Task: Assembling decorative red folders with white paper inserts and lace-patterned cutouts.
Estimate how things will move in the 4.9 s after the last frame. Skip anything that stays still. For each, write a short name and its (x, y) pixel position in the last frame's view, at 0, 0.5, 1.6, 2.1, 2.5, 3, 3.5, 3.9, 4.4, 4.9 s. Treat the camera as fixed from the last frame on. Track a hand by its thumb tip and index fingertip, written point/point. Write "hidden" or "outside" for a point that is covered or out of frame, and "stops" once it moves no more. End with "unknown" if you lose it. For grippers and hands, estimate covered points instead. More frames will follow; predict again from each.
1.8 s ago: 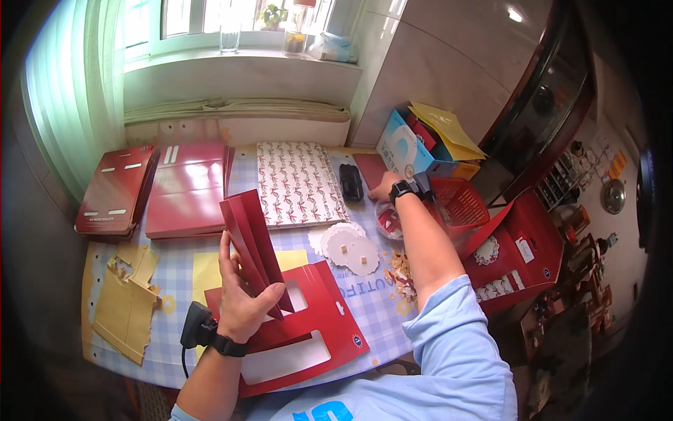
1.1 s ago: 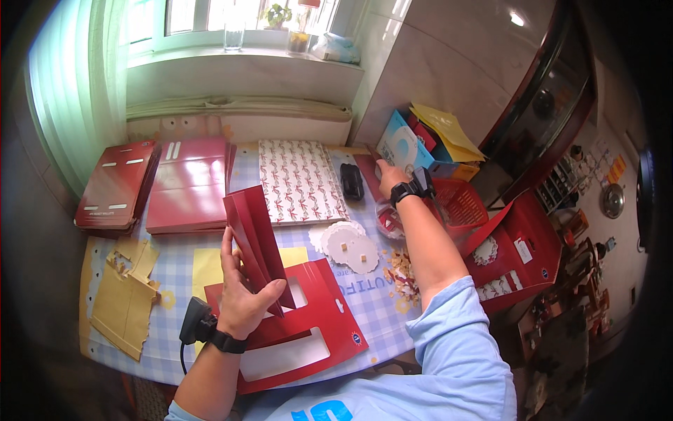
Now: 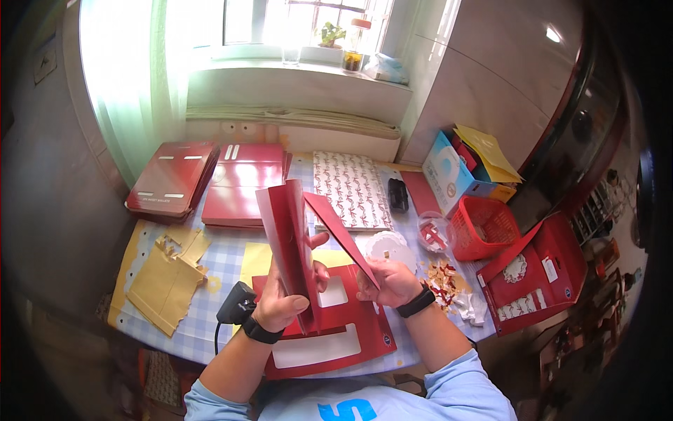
stack of dark red cards: (291, 250) (308, 238) (352, 253) (335, 255) (330, 269) (316, 272) (316, 272) (321, 276) (334, 296) (329, 291)
single dark red card: (342, 238) (371, 224) (352, 257) hidden hidden hidden hidden hidden hidden hidden
white lace paper cutout: (401, 260) (401, 260) (401, 260) (401, 260) (401, 260) (401, 260) (397, 265) (395, 271) (348, 277) (340, 268)
left hand: (304, 302)/(305, 234) (324, 268)/(284, 224) (341, 288)/(304, 234) (326, 270)/(316, 254) (317, 274)/(295, 231) (303, 262)/(316, 253) (304, 263)/(316, 257) (307, 269)/(320, 263) (333, 288)/(336, 286) (333, 287)/(332, 282)
right hand: (368, 259)/(361, 267) (389, 252)/(377, 257) (358, 274)/(354, 252) (341, 272)/(336, 251) (342, 277)/(329, 262) (394, 258)/(405, 242) (397, 270)/(415, 250) (405, 266)/(395, 256) (361, 268)/(365, 261) (347, 281)/(351, 273)

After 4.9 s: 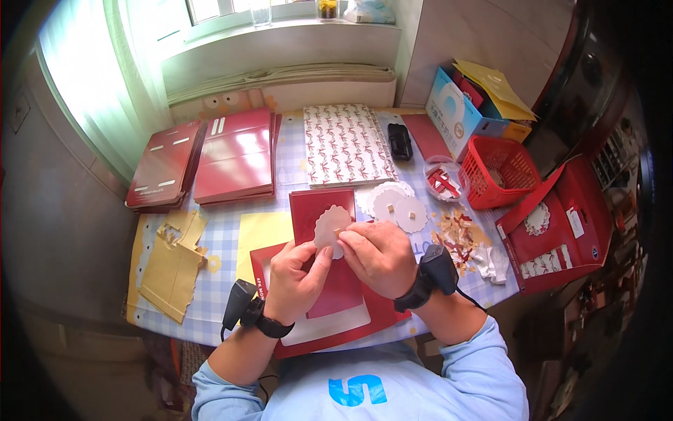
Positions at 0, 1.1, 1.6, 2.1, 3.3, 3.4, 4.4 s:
stack of dark red cards: (327, 258) (334, 261) (337, 282) (339, 271) (339, 261) (339, 261) (332, 260)
white lace paper cutout: (334, 230) (338, 233) (352, 256) (358, 265) (340, 246) (340, 246) (332, 243)
left hand: (330, 253)/(330, 247) (324, 243)/(334, 239) (332, 259)/(345, 261) (333, 257)/(342, 257) (317, 275)/(312, 207) (317, 275)/(312, 208) (311, 277)/(301, 208)
right hand: (345, 244)/(347, 236) (470, 219)/(472, 221) (375, 247)/(365, 239) (359, 247)/(351, 233) (348, 272)/(341, 234) (348, 272)/(341, 234) (335, 280)/(331, 234)

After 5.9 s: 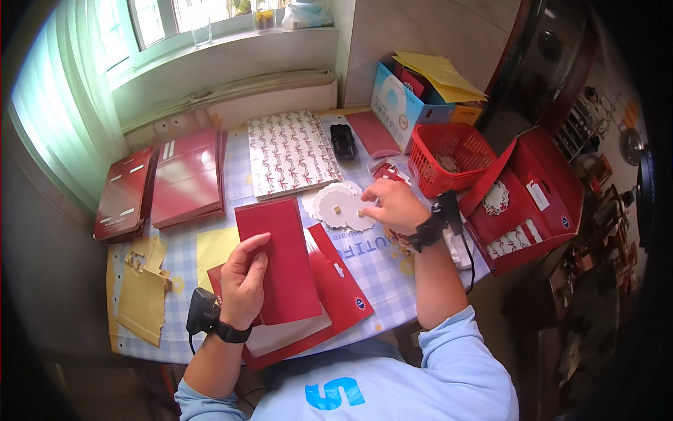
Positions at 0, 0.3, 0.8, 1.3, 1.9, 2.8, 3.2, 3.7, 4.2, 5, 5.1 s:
stack of dark red cards: (279, 261) (278, 262) (292, 273) (283, 270) stops
white lace paper cutout: (359, 213) (359, 212) (303, 255) (279, 244) (281, 244) (286, 244) (296, 259) (284, 260) (284, 268) (282, 262) (281, 260)
left hand: (262, 256)/(267, 238) (263, 259)/(272, 251) (289, 269)/(292, 259) (276, 260)/(278, 253) (281, 260)/(280, 256) (278, 258)/(283, 254) (284, 267)/(289, 258) (273, 258)/(280, 253) (274, 258)/(282, 257) (263, 259)/(265, 228) (264, 260)/(264, 226)
right hand: (360, 210)/(365, 198) (358, 219)/(368, 196) (316, 249)/(308, 229) (295, 255)/(295, 247) (303, 252)/(302, 244) (391, 192)/(395, 187) (326, 251)/(319, 240) (319, 274)/(291, 252) (314, 281)/(284, 251) (306, 279)/(287, 245) (304, 278)/(287, 245)

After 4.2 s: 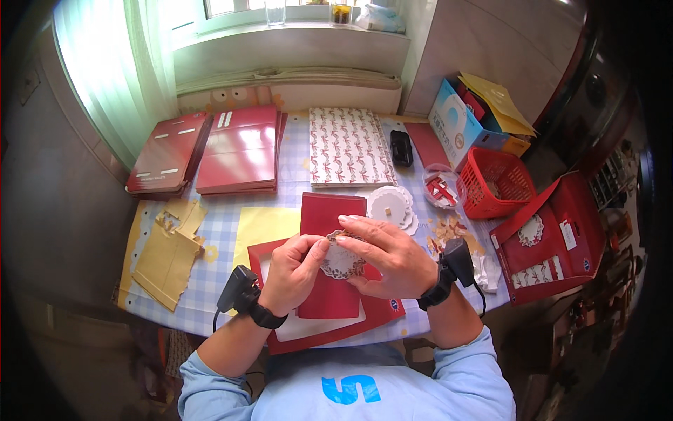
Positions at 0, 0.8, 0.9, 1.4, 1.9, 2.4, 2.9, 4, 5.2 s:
stack of dark red cards: (331, 259) (336, 258) (337, 259) (339, 260) (337, 260) (343, 261) (352, 273) (353, 298) (403, 313)
red folder with window cutouts: (326, 297) (326, 297) (326, 297) (326, 297) (326, 297) (326, 297) (326, 297) (326, 297) (338, 327)
white lace paper cutout: (341, 256) (342, 249) (341, 247) (337, 244) (335, 243) (346, 252) (354, 279) (370, 304) (423, 315)
left hand: (325, 245)/(331, 245) (317, 243)/(323, 214) (317, 245)/(323, 212) (324, 249)/(324, 215) (323, 250)/(322, 214) (329, 259)/(312, 207) (342, 283)/(362, 232) (319, 306)/(318, 296) (316, 352)/(335, 330)
right hand: (358, 275)/(341, 240) (351, 271)/(346, 234) (350, 270)/(345, 234) (348, 267)/(341, 231) (347, 268)/(339, 230) (357, 261)/(364, 223) (358, 282)/(353, 261) (385, 304)/(377, 278) (428, 318)/(422, 298)

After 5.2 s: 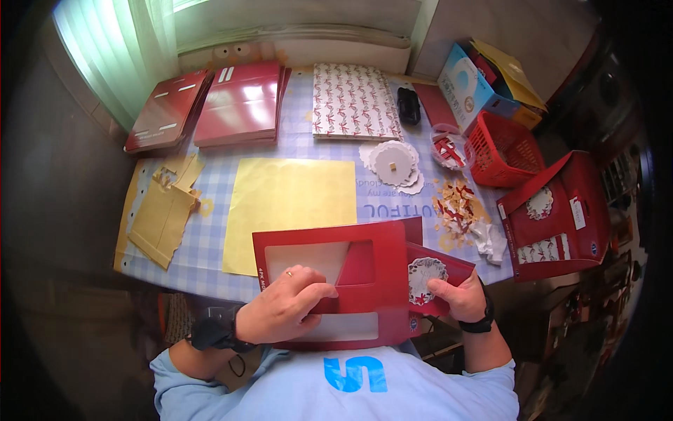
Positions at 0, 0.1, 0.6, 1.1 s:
stack of dark red cards: (405, 276) (403, 276) (379, 280) (352, 280)
white lace paper cutout: (426, 280) (424, 281) (396, 281) (376, 287)
left hand: (312, 314)/(332, 290) (311, 312)/(331, 293) (321, 320)/(342, 308) (285, 295)/(260, 252)
right hand: (431, 283)/(426, 262) (430, 284)/(424, 262) (417, 294)/(404, 268) (404, 297)/(395, 268)

